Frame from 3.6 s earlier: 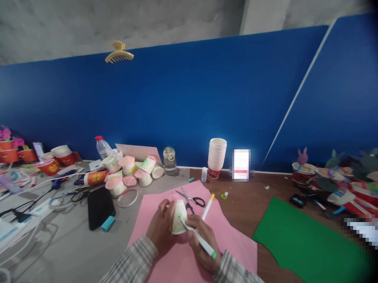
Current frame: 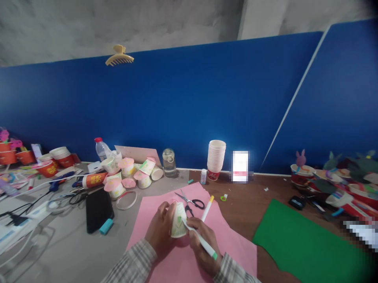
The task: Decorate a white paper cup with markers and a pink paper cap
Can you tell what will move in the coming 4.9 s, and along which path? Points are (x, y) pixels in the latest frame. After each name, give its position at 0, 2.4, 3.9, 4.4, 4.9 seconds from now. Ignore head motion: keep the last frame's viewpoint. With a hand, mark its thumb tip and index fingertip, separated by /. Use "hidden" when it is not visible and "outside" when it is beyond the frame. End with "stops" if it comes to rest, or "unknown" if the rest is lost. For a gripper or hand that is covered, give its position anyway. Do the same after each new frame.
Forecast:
white marker with green end: (201, 239) (198, 248) (197, 247) (199, 246) hidden
right hand: (191, 231)/(186, 226) (187, 238)/(183, 229) stops

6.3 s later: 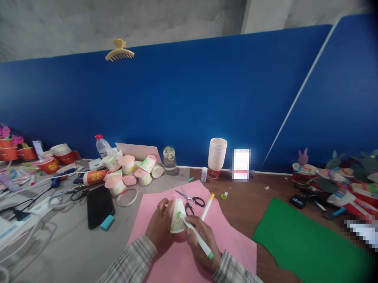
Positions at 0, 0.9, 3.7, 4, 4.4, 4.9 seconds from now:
white marker with green end: (198, 238) (199, 239) hidden (192, 228) (196, 225) (195, 237)

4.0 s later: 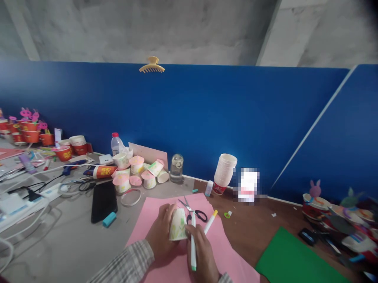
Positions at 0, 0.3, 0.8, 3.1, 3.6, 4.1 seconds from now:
white marker with green end: (193, 241) (199, 238) (198, 250) hidden (199, 254) (199, 252)
right hand: (188, 242)/(185, 228) (193, 235)/(189, 235) (189, 244)/(187, 230) unknown

